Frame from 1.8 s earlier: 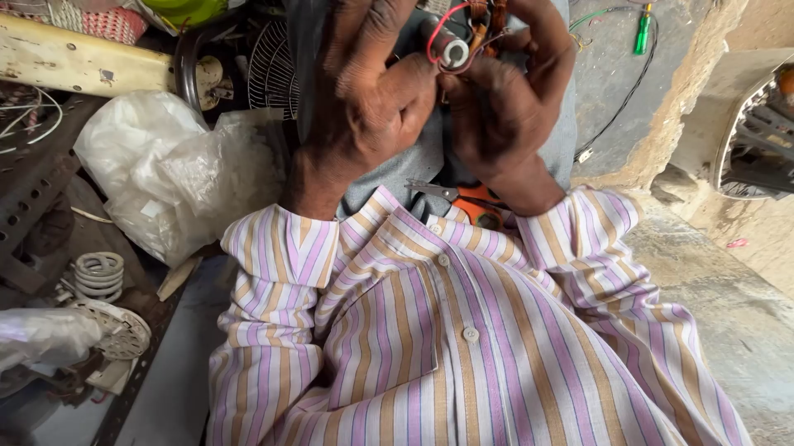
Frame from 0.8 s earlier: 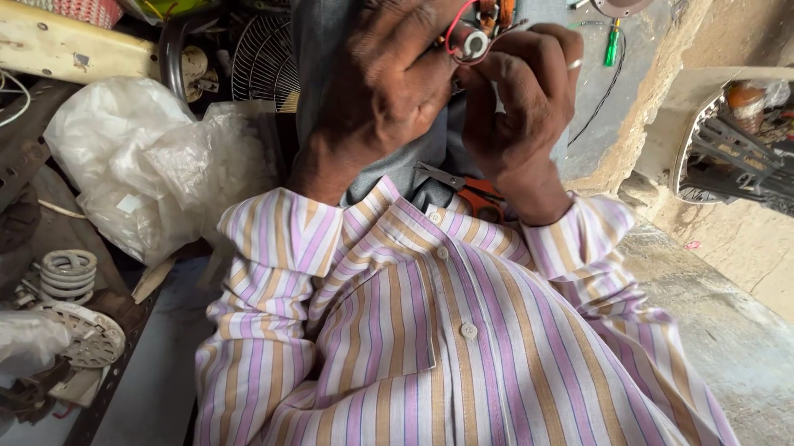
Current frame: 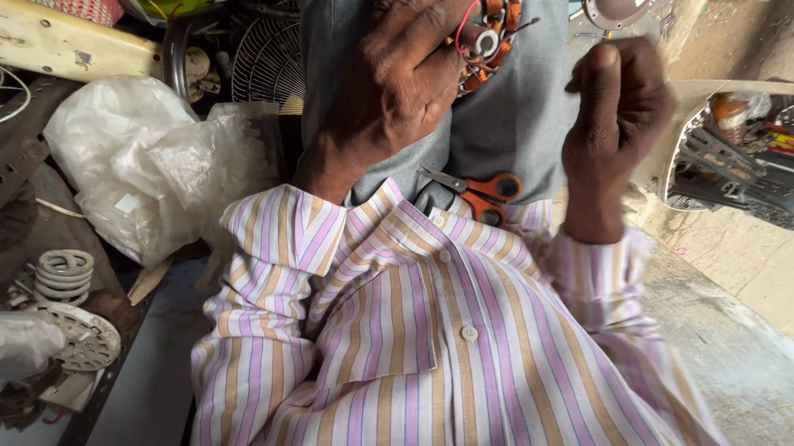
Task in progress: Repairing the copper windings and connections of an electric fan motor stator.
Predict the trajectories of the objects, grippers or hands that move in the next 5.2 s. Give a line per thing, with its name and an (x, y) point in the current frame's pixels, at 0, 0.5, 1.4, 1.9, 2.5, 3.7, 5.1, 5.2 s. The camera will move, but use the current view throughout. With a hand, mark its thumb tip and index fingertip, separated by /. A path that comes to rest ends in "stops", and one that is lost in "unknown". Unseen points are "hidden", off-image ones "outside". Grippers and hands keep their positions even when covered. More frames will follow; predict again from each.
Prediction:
left hand: (459, 59)/(458, 51) (454, 53)/(477, 34) (457, 47)/(459, 50) (457, 41)/(470, 34) (457, 47)/(463, 39) (462, 53)/(460, 50) (466, 41)/(467, 30) (472, 43)/(468, 34)
right hand: (602, 58)/(580, 75) (477, 61)/(487, 42) (468, 57)/(482, 47) (564, 83)/(592, 71) (469, 60)/(485, 35) (471, 61)/(483, 49) (477, 40)/(476, 28) (483, 38)/(482, 32)

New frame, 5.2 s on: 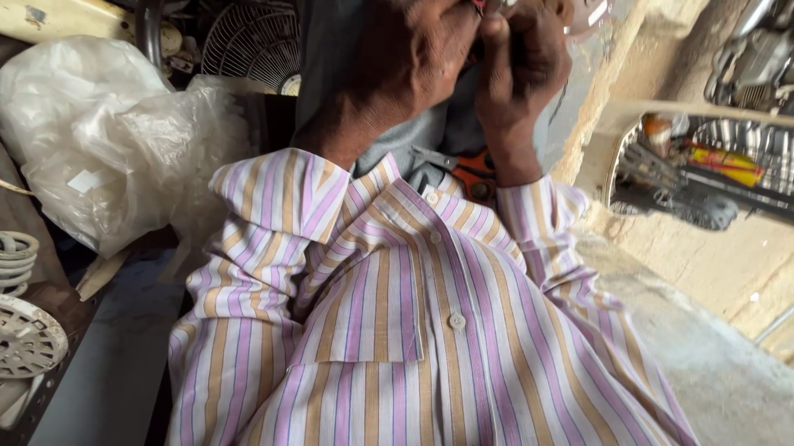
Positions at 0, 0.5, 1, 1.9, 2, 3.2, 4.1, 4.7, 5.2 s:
fan motor stator with copper windings: (491, 5) (495, 10) (484, 12) (466, 28) (471, 28) (481, 17) (480, 17) (480, 17) (471, 19)
left hand: (479, 26)/(475, 18) (483, 26)/(481, 15) (469, 25)/(470, 18) (463, 1)/(461, 5) (471, 1)/(463, 5) (473, 33)/(471, 16) (471, 36)/(473, 27) (466, 33)/(480, 8) (453, 30)/(453, 29)
right hand: (490, 21)/(489, 16) (512, 17)/(509, 12) (499, 24)/(495, 19) (475, 44)/(485, 38) (471, 51)/(481, 47) (487, 38)/(489, 31) (502, 42)/(500, 34) (481, 28)/(488, 26) (574, 10)/(554, 28)

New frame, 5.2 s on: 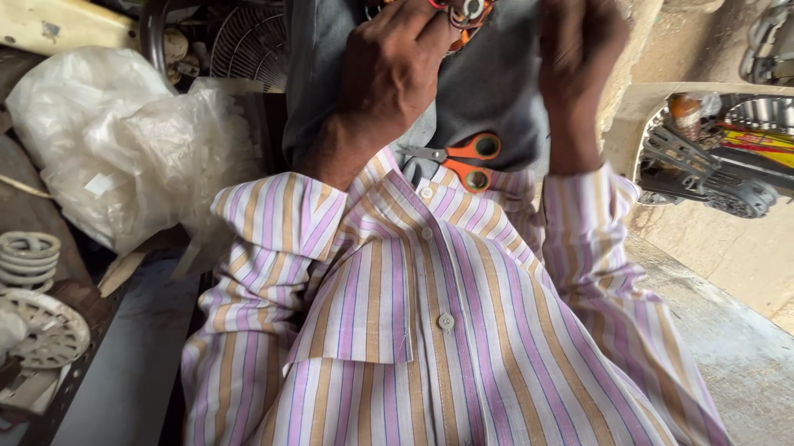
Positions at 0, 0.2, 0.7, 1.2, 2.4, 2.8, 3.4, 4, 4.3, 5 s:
left hand: (443, 25)/(444, 23) (448, 21)/(450, 14) (462, 30)/(461, 9) (453, 26)/(457, 11) (447, 22)/(453, 11) (446, 23)/(452, 21) (448, 29)/(459, 16) (452, 32)/(448, 39) (449, 33)/(459, 20) (458, 43)/(463, 15)
right hand: outside/(551, 15) (455, 37)/(474, 20) (468, 27)/(475, 28) (493, 4)/(481, 34) (485, 29)/(487, 38) (471, 21)/(474, 15) (479, 45)/(490, 32) (469, 41)/(464, 30) (471, 37)/(455, 23) (504, 68)/(509, 79)

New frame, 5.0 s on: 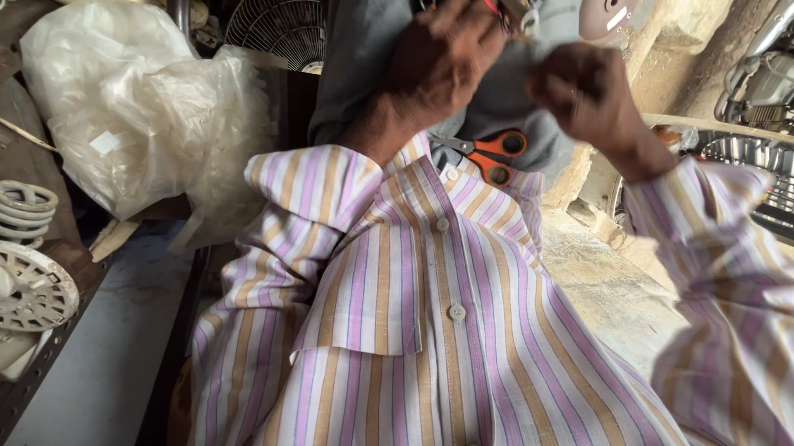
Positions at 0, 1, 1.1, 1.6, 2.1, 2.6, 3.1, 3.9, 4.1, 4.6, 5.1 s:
fan motor stator with copper windings: (509, 15) outside outside outside outside outside outside outside stops
orange-handled scissors: (476, 149) (476, 149) (476, 149) (476, 149) (483, 146) (527, 72) (537, 65) (545, 67) (553, 65) (550, 66) (555, 75)
left hand: (500, 45)/(508, 18) (506, 34)/(525, 14) (514, 33)/(529, 11) (527, 33)/(535, 9) (522, 21)/outside (530, 25)/(535, 13) (530, 38)/(537, 31) (536, 39)/(551, 31) (536, 40)/(551, 32) (535, 41)/(550, 33) (541, 35)/(554, 22)
right hand: (537, 76)/(540, 87) (548, 36)/(539, 36) (550, 35)/(541, 34) (537, 96)/(563, 79) (481, 186)/(489, 138) (486, 120)/(529, 64) (493, 114)/(544, 54) (492, 112)/(551, 58) (499, 108)/(555, 57) (493, 111)/(555, 58) (508, 120)/(564, 61)

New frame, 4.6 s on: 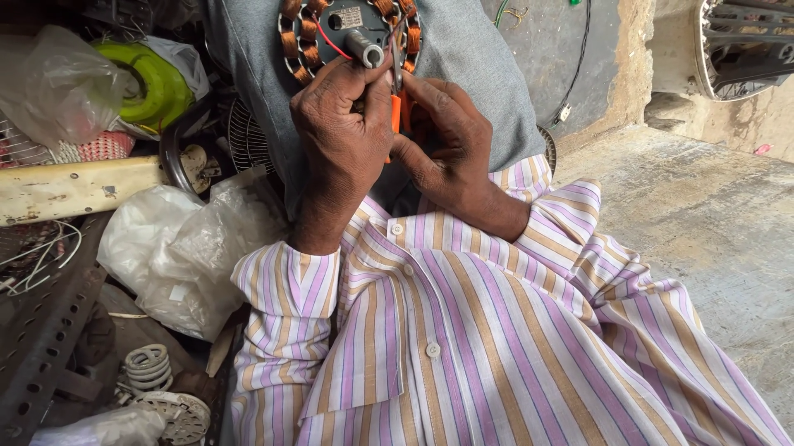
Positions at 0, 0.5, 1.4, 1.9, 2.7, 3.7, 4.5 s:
orange-handled scissors: (397, 93) (406, 98) (400, 94) (400, 93) (400, 93) (426, 103) (439, 106)
right hand: (382, 149)/(406, 77) (403, 148)/(415, 76) (387, 147)/(408, 75) (387, 148)/(408, 73) (392, 145)/(404, 75) (464, 137)/(418, 108) (461, 154)/(432, 109)

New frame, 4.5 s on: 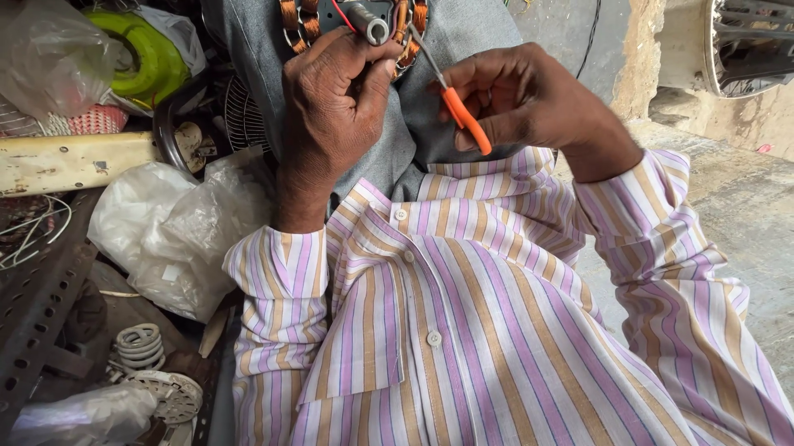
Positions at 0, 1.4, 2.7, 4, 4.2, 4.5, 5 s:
orange-handled scissors: (447, 89) (421, 103) stops
left hand: (392, 55)/(392, 47) (396, 56)/(395, 50) (400, 58)/(396, 51) (400, 57)/(397, 44) (399, 58)/(397, 47) (407, 63)/(399, 53) (404, 61)/(400, 52)
right hand: (467, 141)/(439, 92) (425, 145)/(428, 89) (416, 147)/(422, 73) (416, 151)/(418, 89) (423, 150)/(422, 74) (424, 148)/(422, 76) (421, 138)/(426, 72)

